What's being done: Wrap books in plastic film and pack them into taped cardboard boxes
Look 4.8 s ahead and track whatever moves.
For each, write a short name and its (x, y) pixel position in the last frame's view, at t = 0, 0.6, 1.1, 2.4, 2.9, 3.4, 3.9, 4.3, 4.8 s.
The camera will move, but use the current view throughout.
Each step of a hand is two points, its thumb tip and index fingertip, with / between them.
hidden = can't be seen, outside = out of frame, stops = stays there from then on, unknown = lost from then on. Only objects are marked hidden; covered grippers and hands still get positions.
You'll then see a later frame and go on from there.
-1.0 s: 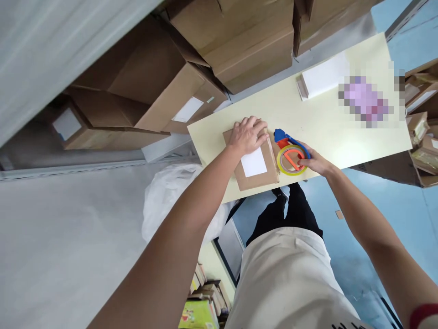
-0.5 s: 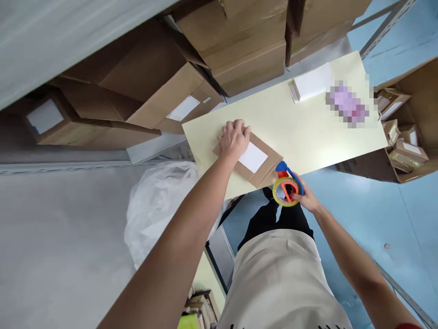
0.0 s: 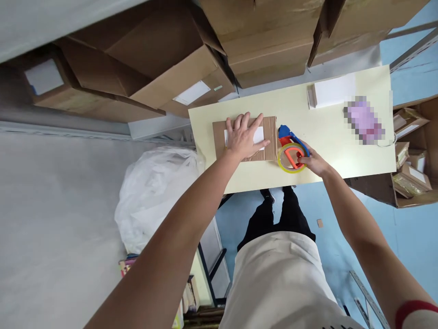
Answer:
small taped cardboard box: (245, 139) (250, 141) (247, 142) (235, 146) (234, 145) (232, 148) stops
blue and orange tape dispenser with yellow tape: (292, 152) (285, 159) (282, 153) (295, 167) (301, 180) (305, 148) outside hidden hidden
left hand: (267, 142)/(261, 115) (258, 140)/(238, 114) (264, 142)/(252, 107) (265, 147)/(256, 120) (265, 143)/(251, 114) (274, 179)/(267, 164) (298, 58)/outside unknown
right hand: (297, 160)/(292, 139) (289, 165)/(288, 146) (287, 166)/(288, 142) (301, 171)/(288, 151) (307, 182)/(287, 174) (324, 165)/(318, 127) (301, 63)/(313, 31) unknown

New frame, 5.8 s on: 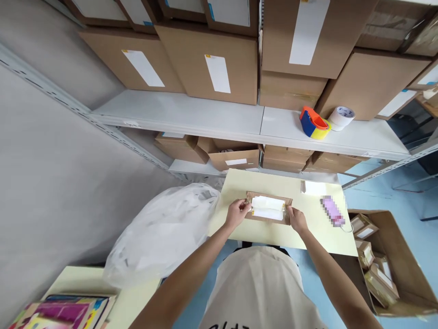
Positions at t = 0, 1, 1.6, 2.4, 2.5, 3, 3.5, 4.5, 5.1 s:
small taped cardboard box: (268, 207) (277, 205) stops
white adhesive label: hidden hidden (311, 187) (307, 187) (306, 187) (311, 181) (311, 179) (291, 179) (292, 181)
left hand: (249, 204)/(249, 204) (260, 205)/(256, 198) (299, 187)/(296, 188) (301, 183)/(298, 181) (301, 181)/(299, 180) (311, 189)/(309, 171) (311, 183)/(314, 173) (306, 177)/(308, 177) (305, 175)/(304, 177)
right hand: (288, 205)/(287, 217) (292, 213)/(300, 201) (304, 189)/(312, 185) (312, 184)/(313, 181) (314, 183)/(314, 183) (318, 176)/(317, 177) (321, 170)/(315, 169) (307, 175)/(305, 178) (309, 180)/(306, 173)

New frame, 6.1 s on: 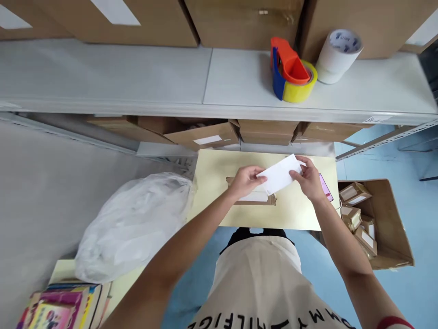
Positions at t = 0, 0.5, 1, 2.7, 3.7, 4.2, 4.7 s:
white adhesive label: (281, 174) (248, 195) (232, 208) (261, 183) (257, 204) (257, 191) (258, 193)
left hand: (273, 178)/(269, 174) (226, 222)/(232, 213) (188, 244)/(200, 236) (148, 138)/(156, 141) (231, 205)/(228, 213) (238, 190)/(236, 198) (237, 193)/(236, 201)
right hand: (289, 170)/(293, 158) (237, 223)/(234, 214) (194, 244)/(197, 236) (242, 194)/(249, 197) (260, 212)/(261, 212) (263, 192)/(263, 194) (263, 194)/(263, 194)

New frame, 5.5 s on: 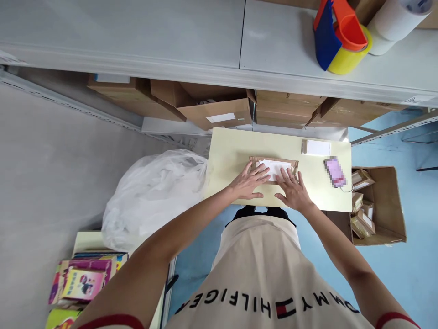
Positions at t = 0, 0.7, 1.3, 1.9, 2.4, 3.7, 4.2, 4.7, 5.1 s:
small taped cardboard box: (273, 171) (272, 172) (385, 223) (366, 256) stops
white adhesive label: (274, 170) (274, 171) (338, 204) (384, 217) (384, 217) hidden hidden hidden hidden
small yellow and pink children's book: (83, 284) (83, 284) (83, 284) (83, 284) (83, 284) (83, 284) (83, 284) (88, 282) (102, 279)
left hand: (262, 195)/(271, 178) (259, 167)/(256, 166) (346, 192)/(337, 191) (395, 222)/(391, 212) (364, 204)/(361, 196) (124, 312)/(128, 302) (79, 315)/(81, 305) (90, 300)/(90, 294) (90, 297)/(97, 285)
right hand: (277, 192)/(277, 175) (289, 173)/(294, 169) (385, 230)/(379, 221) (393, 259)/(400, 261) (396, 226)/(393, 218) (132, 288)/(141, 276) (103, 285)/(95, 279) (92, 288)/(87, 272) (100, 290)/(100, 276)

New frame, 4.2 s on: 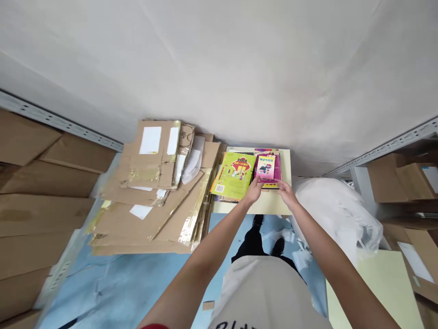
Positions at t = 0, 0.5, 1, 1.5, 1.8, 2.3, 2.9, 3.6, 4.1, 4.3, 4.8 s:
small yellow and pink children's book: (266, 167) (265, 167) (279, 187) outside outside outside outside outside outside outside outside
left hand: (263, 183)/(262, 177) (262, 179)/(258, 171) (277, 191)/(277, 187) (400, 328)/(381, 299) outside outside outside outside outside outside outside
right hand: (276, 190)/(276, 181) (269, 178)/(273, 169) (281, 197)/(284, 190) outside outside outside outside outside outside outside outside

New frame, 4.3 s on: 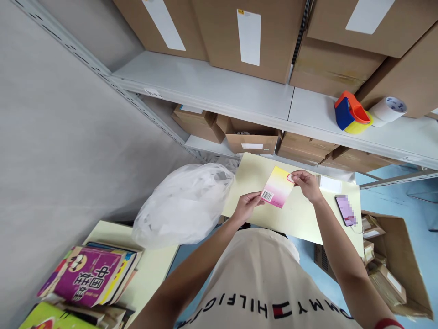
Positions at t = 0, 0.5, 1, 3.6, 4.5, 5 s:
small yellow and pink children's book: (278, 186) (277, 189) (273, 194) (251, 167) (251, 163) (251, 163)
left hand: (262, 196)/(265, 193) (264, 196)/(264, 197) (261, 192)/(261, 193) (248, 182)/(245, 172) (252, 220)/(251, 216) (345, 126)/(341, 125)
right hand: (293, 175)/(291, 175) (287, 177)/(284, 179) (280, 177)/(278, 173) (256, 182)/(261, 177) (265, 221)/(265, 218) (370, 123)/(373, 121)

